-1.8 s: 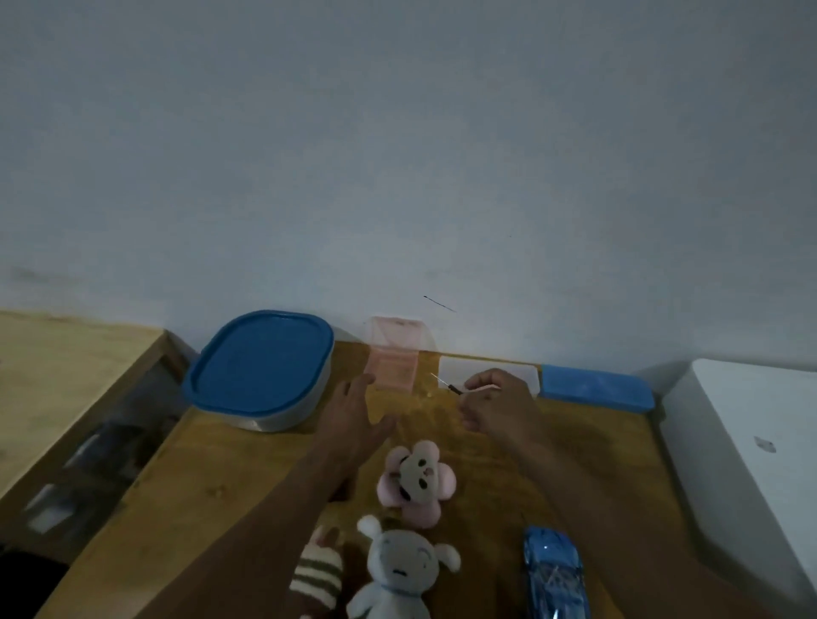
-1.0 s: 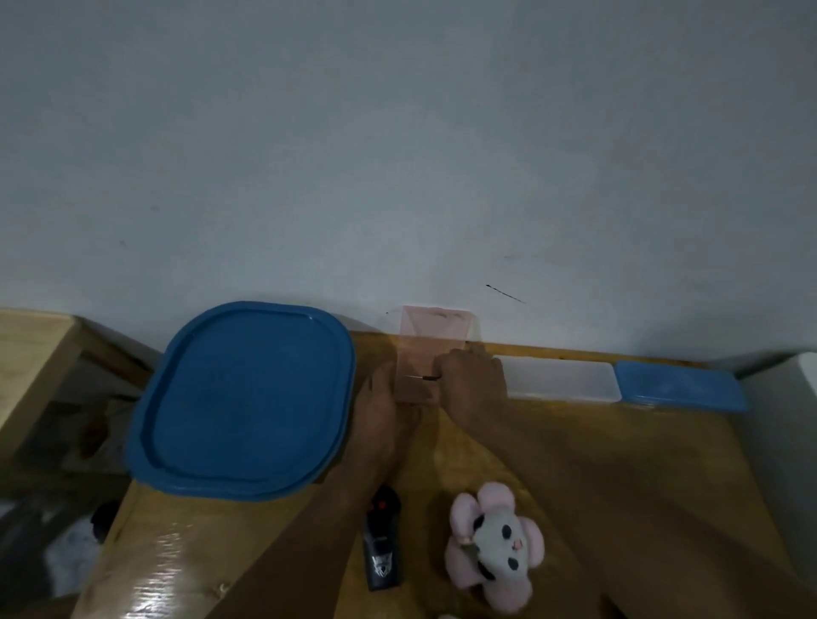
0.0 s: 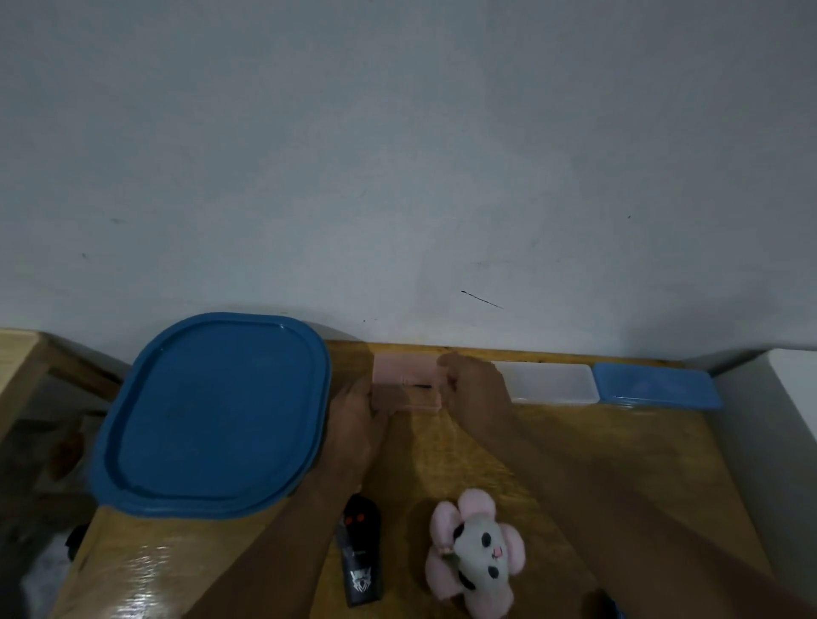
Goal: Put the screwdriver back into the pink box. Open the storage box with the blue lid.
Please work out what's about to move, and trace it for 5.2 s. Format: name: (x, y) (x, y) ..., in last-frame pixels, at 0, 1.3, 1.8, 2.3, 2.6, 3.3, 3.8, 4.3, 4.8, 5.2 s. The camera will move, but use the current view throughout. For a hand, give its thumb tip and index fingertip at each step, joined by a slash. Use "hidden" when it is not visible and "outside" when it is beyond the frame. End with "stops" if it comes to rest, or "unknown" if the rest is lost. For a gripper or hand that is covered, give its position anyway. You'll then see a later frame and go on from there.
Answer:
blue storage box lid: (212, 415) (212, 415) (212, 415) (219, 421) (231, 413) (240, 411) (237, 413) (231, 414) (231, 412) (225, 400)
left hand: (389, 396)/(387, 386) (404, 433)/(397, 404) (188, 556)/(142, 498) (118, 441)/(87, 395) (155, 431)/(130, 371) (167, 431)/(126, 369) (166, 429)/(125, 367) (161, 433)/(123, 359) (158, 433)/(124, 355) (155, 414)/(129, 338)
right hand: (445, 379)/(437, 365) (450, 425)/(447, 416) (353, 514)/(375, 456) (280, 420)/(307, 419) (255, 415)/(299, 391) (252, 428)/(310, 384) (261, 426)/(332, 363) (260, 423)/(324, 373) (250, 429)/(327, 383) (264, 411)/(316, 359)

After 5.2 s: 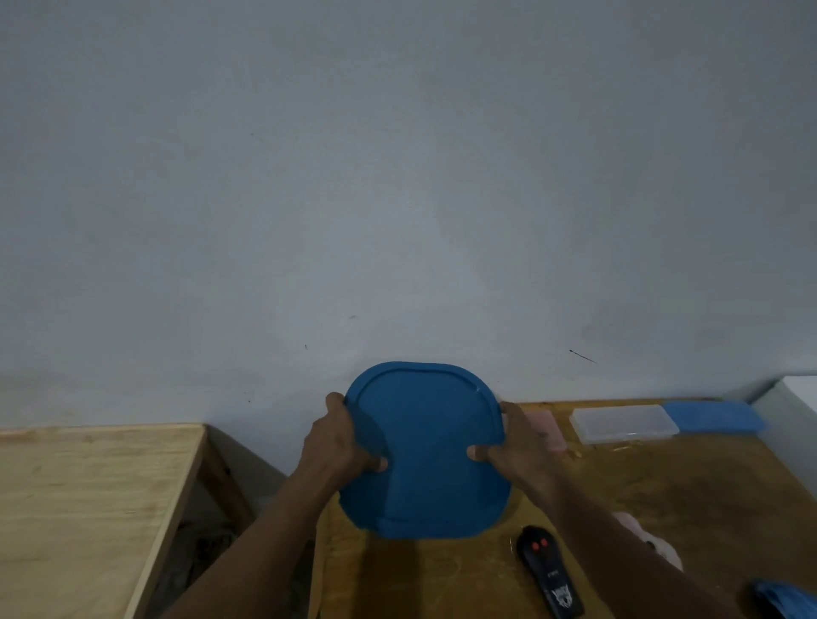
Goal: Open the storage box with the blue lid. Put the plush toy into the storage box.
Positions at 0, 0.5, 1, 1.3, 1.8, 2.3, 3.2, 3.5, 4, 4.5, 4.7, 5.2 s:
blue storage box lid: (424, 449) (426, 498) outside outside outside outside stops
black remote control: (550, 572) (550, 572) (550, 572) (550, 572) (550, 572) (550, 572) (536, 549) (537, 536) (540, 531) (466, 447) (415, 435) (382, 432)
pink and white plush toy: (648, 541) (648, 541) (648, 541) (648, 541) (648, 541) (648, 541) (627, 560) (618, 553) (622, 556) (559, 466) (491, 448) (431, 434)
left hand: (390, 460)/(349, 405) (371, 554)/(338, 456) outside outside outside outside/(534, 578) (597, 583)/(560, 524) (575, 574)/(551, 511) (579, 565)/(553, 504) (492, 481)/(468, 414) (436, 468)/(415, 404) (395, 448)/(379, 406)
right hand: (469, 449)/(490, 407) (505, 509)/(501, 448) outside outside outside outside/(614, 572) (641, 588)/(609, 527) (629, 579)/(600, 526) (629, 580)/(604, 535) (558, 479)/(540, 440) (494, 454)/(477, 419) (439, 444)/(423, 411)

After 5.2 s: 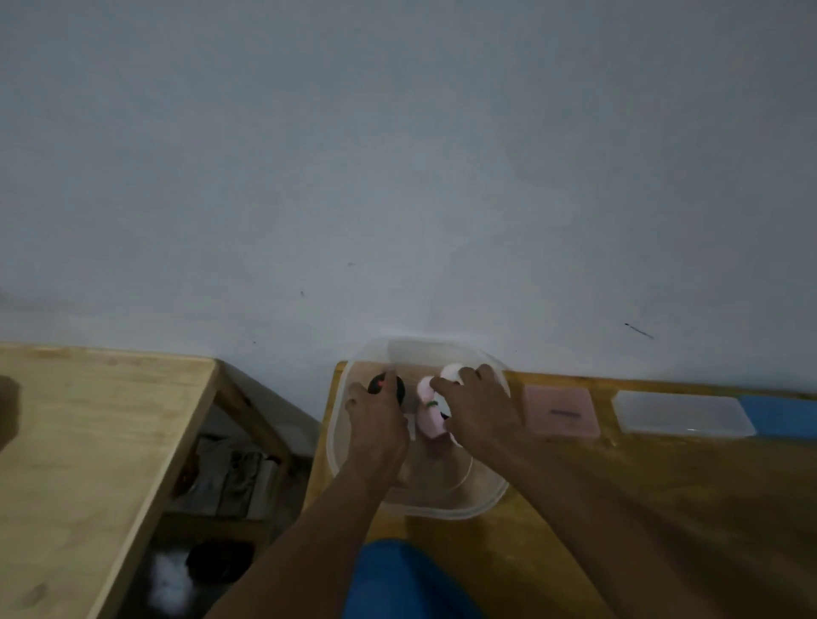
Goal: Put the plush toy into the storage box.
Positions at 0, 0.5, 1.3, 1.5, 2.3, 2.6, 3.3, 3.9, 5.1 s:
blue storage box lid: (402, 590) (402, 590) (402, 590) (402, 590) (402, 590) (402, 590) (402, 590) (402, 590) outside
white dog plush toy: outside outside outside outside outside outside (455, 424) (439, 460) (443, 455)
striped brown plush toy: outside outside outside outside outside outside (398, 405) (396, 442) (380, 441)
left hand: (396, 412)/(384, 365) (407, 402)/(388, 362) outside outside outside outside (415, 420)/(395, 370) (393, 435)/(384, 393) outside
right hand: (445, 414)/(432, 376) (441, 424)/(430, 377) outside outside outside outside/(719, 611) (432, 424)/(460, 364) (434, 453)/(434, 415) outside

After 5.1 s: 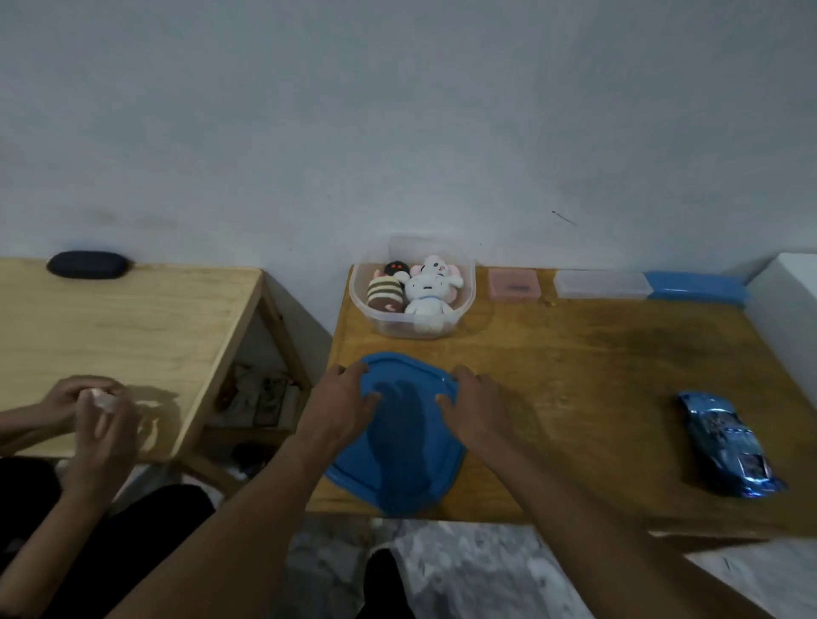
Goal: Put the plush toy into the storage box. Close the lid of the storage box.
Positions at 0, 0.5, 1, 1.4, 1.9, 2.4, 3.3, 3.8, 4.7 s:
blue storage box lid: (397, 431) (399, 433) (409, 391) (410, 306) (420, 297) (418, 293) (417, 296) (418, 299) (416, 304)
left hand: (380, 390)/(365, 362) (329, 425)/(328, 394) (326, 411)/(319, 371) (335, 328)/(326, 254) (363, 295)/(353, 243) (366, 284)/(362, 258) (360, 286)/(356, 268) (362, 288)/(358, 264) (378, 306)/(383, 247)
right hand: (437, 390)/(451, 374) (444, 446)/(456, 448) (456, 398)/(474, 384) (475, 308)/(462, 302) (478, 280)/(473, 279) (475, 275)/(472, 278) (469, 273)/(471, 271) (460, 273)/(470, 250) (428, 306)/(444, 249)

